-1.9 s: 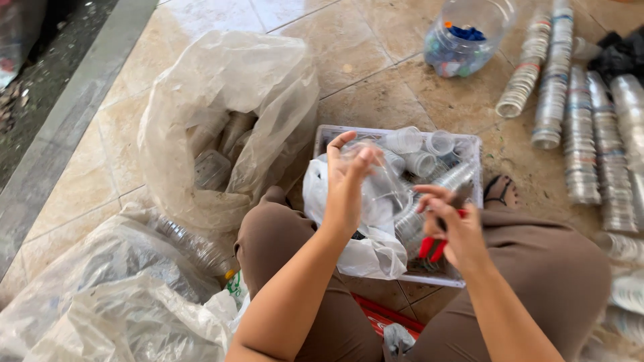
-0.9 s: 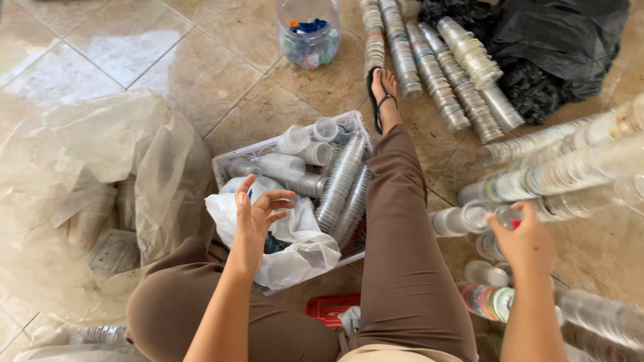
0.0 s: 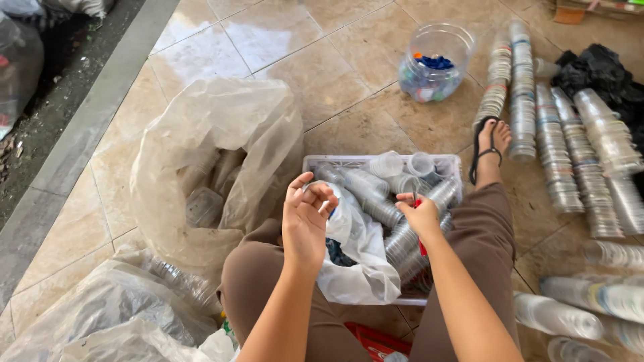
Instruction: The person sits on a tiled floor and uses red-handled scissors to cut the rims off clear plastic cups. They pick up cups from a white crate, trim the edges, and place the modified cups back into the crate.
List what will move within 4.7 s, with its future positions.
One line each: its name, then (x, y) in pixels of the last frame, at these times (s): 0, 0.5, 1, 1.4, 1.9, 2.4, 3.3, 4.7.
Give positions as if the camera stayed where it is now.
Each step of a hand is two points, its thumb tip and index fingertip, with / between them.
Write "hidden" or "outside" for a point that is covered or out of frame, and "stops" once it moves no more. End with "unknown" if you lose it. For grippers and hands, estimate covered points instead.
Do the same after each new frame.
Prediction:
red-handled scissors: (418, 209) (403, 189) (395, 197) (391, 206) (418, 211) (435, 249) (452, 259) (442, 261)
clear plastic cup: hidden hidden hidden hidden (400, 212) (397, 243) (398, 234) (396, 237)
stack of clear plastic cups: (370, 199) (370, 182) (362, 178) (360, 184) (364, 192) (350, 186) stops
left hand: (297, 189)/(306, 176) (326, 201)/(329, 189) (331, 198)/(335, 186) (341, 199)/(344, 188) (335, 193)/(338, 184) (399, 270)/(401, 222) (405, 250)/(396, 203) (406, 252)/(398, 210)
right hand: (397, 206)/(397, 199) (395, 192)/(400, 188) (388, 201)/(398, 191) (385, 211)/(386, 197) (406, 213)/(420, 199) (417, 248)/(425, 232) (433, 252)/(428, 230) (422, 251)/(422, 247)

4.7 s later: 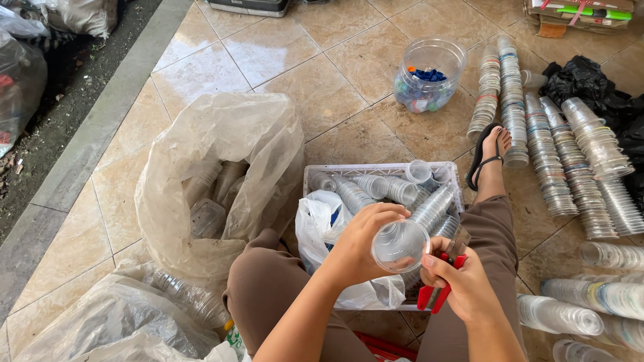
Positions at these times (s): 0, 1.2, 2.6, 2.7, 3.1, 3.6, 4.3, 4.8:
red-handled scissors: (446, 269) (458, 263) (492, 233) (509, 231) (472, 277) (437, 277) (428, 279) (431, 276)
clear plastic cup: (401, 246) (406, 253) (387, 275) (385, 270) (396, 246) (393, 245) (393, 235) (399, 234)
left hand: (412, 260)/(403, 219) (420, 276)/(415, 224) (403, 248)/(407, 240) (402, 250)/(402, 239) (401, 287)/(408, 211) (401, 281)/(399, 211) (407, 266)/(398, 206) (413, 266)/(404, 206)
right hand: (426, 260)/(426, 255) (434, 249)/(435, 246) (442, 243)/(439, 257) (454, 235)/(447, 242) (505, 255)/(472, 237) (450, 263)/(439, 260) (435, 255)/(430, 260) (439, 249)/(434, 253)

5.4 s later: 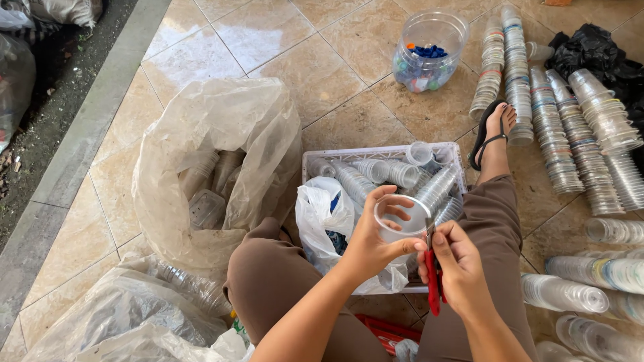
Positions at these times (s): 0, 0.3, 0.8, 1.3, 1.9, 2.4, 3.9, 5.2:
left hand: (422, 252)/(395, 189) (408, 235)/(395, 184) (398, 226)/(387, 180) (404, 230)/(390, 179) (404, 239)/(393, 182) (407, 240)/(394, 186) (414, 233)/(395, 190) (404, 219)/(393, 184)
right hand: (439, 236)/(432, 242) (447, 230)/(443, 238) (432, 237)/(428, 243) (438, 233)/(431, 238) (446, 225)/(440, 233) (441, 233)/(434, 239) (438, 227)/(434, 235) (438, 215)/(427, 221)

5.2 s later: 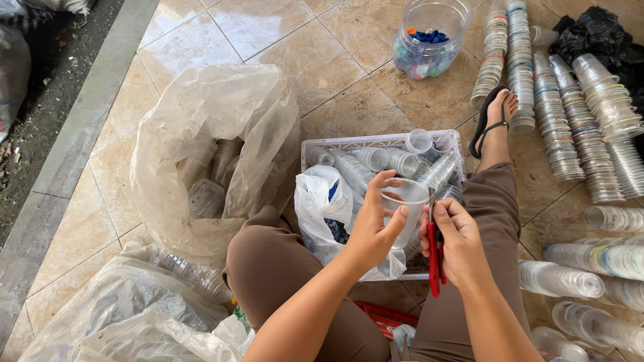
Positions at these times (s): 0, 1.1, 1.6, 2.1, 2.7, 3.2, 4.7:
left hand: (404, 208)/(393, 172) (412, 207)/(398, 170) (418, 207)/(397, 170) (405, 206)/(381, 167) (424, 225)/(389, 163) (423, 220)/(390, 166) (408, 198)/(379, 168)

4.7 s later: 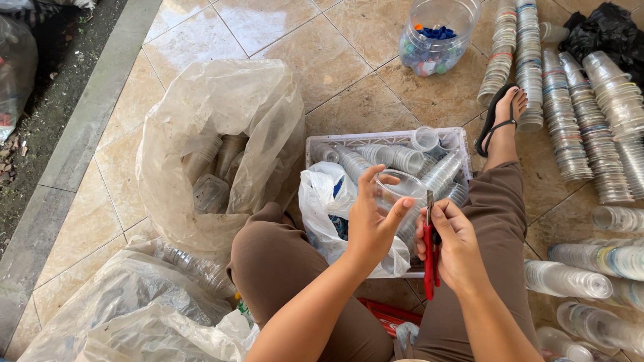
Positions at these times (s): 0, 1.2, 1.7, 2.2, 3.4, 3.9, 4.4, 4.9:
left hand: (413, 197)/(383, 167) (421, 203)/(382, 168) (416, 206)/(388, 169) (425, 213)/(398, 169) (422, 213)/(399, 172) (426, 212)/(402, 176) stops

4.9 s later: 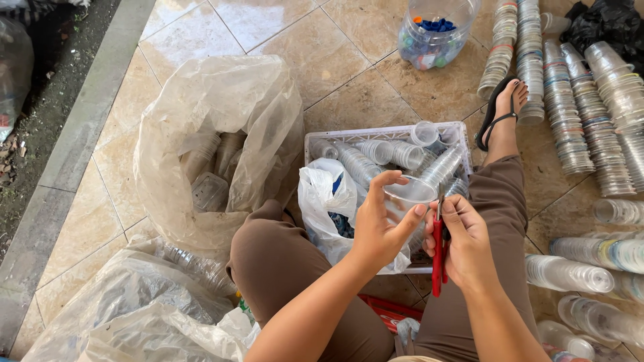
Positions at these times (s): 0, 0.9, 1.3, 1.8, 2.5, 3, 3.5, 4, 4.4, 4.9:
red-handled scissors: (439, 243) (437, 242) (437, 244) (438, 241) (437, 248) (444, 243) (448, 252) (464, 254) (429, 246) hidden
clear plastic cup: (408, 201) (408, 203) (407, 201) (408, 201) (406, 200) (404, 200) (401, 206) (399, 221) (346, 200) (334, 194)
left hand: (424, 207)/(401, 175) (426, 207)/(401, 176) (423, 205)/(400, 173) (424, 206)/(400, 173) (421, 204)/(398, 171) (419, 206)/(398, 171) (410, 228)/(395, 180) (409, 248)/(393, 198) (347, 232)/(316, 178) (328, 214)/(304, 162)
right hand: (449, 201)/(435, 207) (448, 200)/(436, 207) (445, 201)/(434, 209) (446, 200)/(435, 207) (443, 207)/(432, 213) (454, 201)/(442, 206) (465, 229)/(446, 209) (460, 240)/(469, 230) (421, 210)/(430, 205) (360, 260)/(381, 231)

